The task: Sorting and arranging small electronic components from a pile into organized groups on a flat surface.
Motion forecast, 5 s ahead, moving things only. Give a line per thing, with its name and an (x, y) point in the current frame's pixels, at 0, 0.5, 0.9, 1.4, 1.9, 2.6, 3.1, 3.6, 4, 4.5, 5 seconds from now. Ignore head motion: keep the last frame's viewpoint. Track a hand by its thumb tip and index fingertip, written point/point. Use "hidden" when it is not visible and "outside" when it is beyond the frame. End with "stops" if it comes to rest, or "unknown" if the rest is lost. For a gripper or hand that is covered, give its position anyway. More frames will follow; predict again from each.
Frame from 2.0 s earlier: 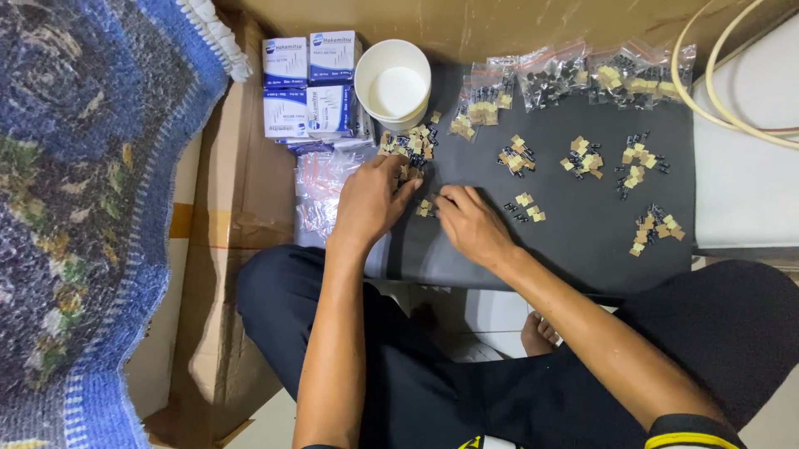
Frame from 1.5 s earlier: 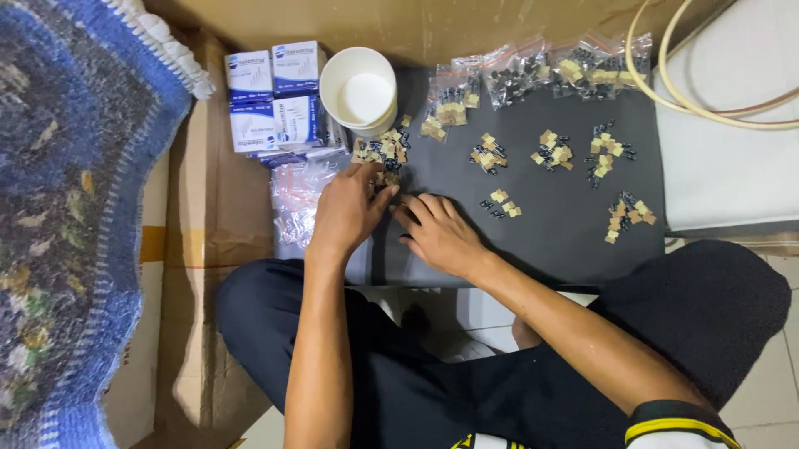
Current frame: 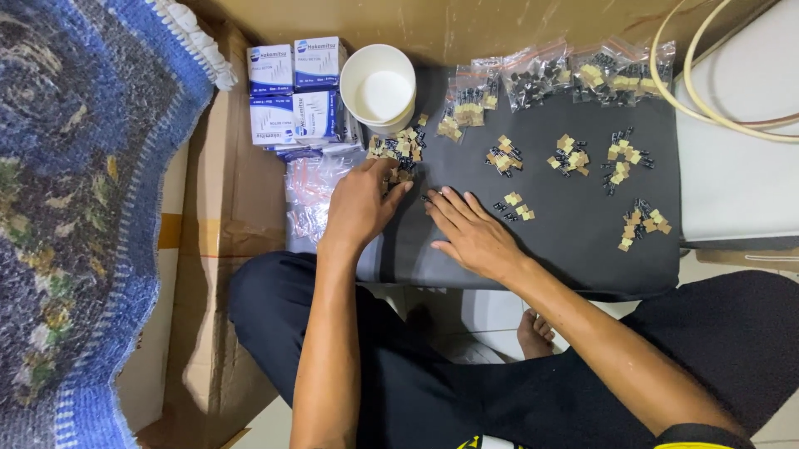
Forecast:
few black and tan components: hidden hidden (387, 209) (387, 209) (387, 209) (387, 209) (387, 209) (371, 212) (374, 218) (378, 227) hidden
left hand: (406, 186)/(399, 168) (390, 172)/(382, 160) (391, 175)/(380, 159) (392, 173)/(380, 157) (394, 173)/(383, 158) (393, 173)/(382, 157) (394, 174)/(383, 157) (394, 173)/(383, 158) (396, 175)/(386, 159) (399, 174)/(389, 159) (406, 180)/(397, 162)
right hand: (430, 244)/(428, 206) (414, 239)/(416, 213) (381, 243)/(383, 226) (417, 199)/(410, 194) (423, 200)/(413, 195) (406, 190)/(417, 182) (416, 186)/(419, 188) (415, 205)/(416, 199) (396, 232)/(394, 219) (406, 229)/(412, 194) (418, 240)/(404, 230)

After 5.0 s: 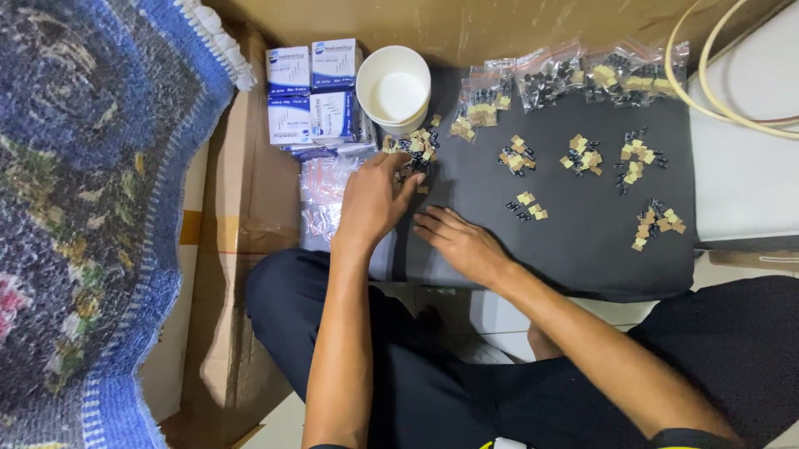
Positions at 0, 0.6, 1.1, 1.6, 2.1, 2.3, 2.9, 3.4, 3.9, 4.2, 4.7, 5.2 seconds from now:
small bunch of black and tan components: (527, 207) (527, 207) (550, 215) hidden hidden hidden (577, 209) stops
left hand: (419, 178)/(410, 161) (471, 211)/(469, 192) (484, 220)/(481, 205) (484, 223)/(480, 208) (484, 223)/(479, 208) (481, 221)/(477, 205) (428, 191)/(423, 176) (404, 179)/(399, 162) (413, 199)/(403, 179) (391, 203)/(386, 197) (397, 199)/(389, 181) (393, 194)/(391, 185)
right hand: (429, 239)/(416, 228) (526, 235)/(512, 218) (527, 221)/(549, 183) (536, 221)/(527, 205) (565, 214)/(557, 201) (550, 211)/(549, 200) (473, 235)/(464, 226) (448, 224)/(441, 215) (445, 212)/(435, 206) (457, 205)/(447, 197) stops

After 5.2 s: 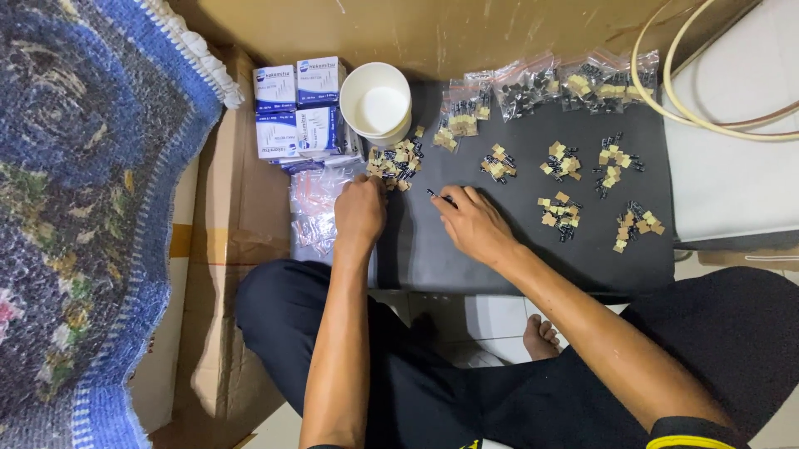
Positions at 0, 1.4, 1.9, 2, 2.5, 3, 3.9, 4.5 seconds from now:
left hand: (382, 203)/(379, 195) (402, 218)/(401, 202) (418, 240)/(403, 190) (419, 240)/(406, 191) (417, 238)/(413, 198) (414, 231)/(400, 193) (424, 234)/(415, 196) (422, 229)/(413, 190)
right hand: (445, 215)/(437, 204) (443, 219)/(434, 205) (442, 219)/(434, 207) (442, 218)/(434, 206) (442, 217)/(434, 205) (441, 217)/(433, 204) (434, 206)/(433, 181) (444, 196)/(445, 194)

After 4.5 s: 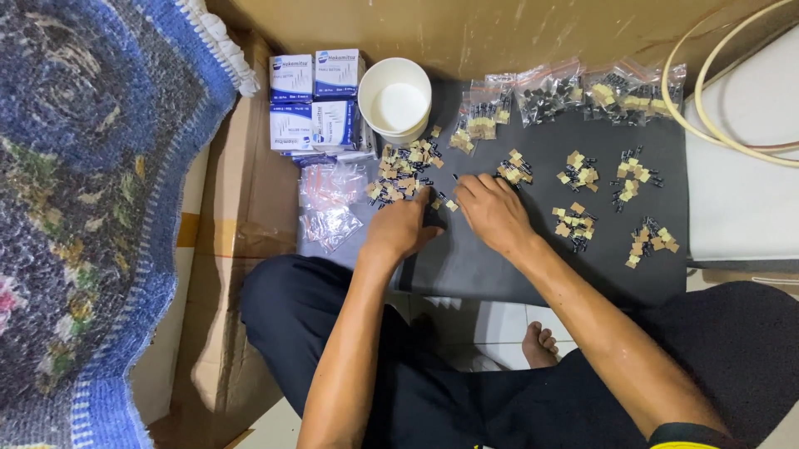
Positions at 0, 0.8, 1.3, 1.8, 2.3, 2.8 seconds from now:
black component with tan tab: (434, 203) (436, 205) (441, 213) (452, 207) stops
left hand: (435, 231)/(427, 190) (433, 234)/(426, 196) (429, 221)/(432, 213) (439, 209)/(445, 211) (418, 190)/(419, 184) (421, 192)/(425, 183)

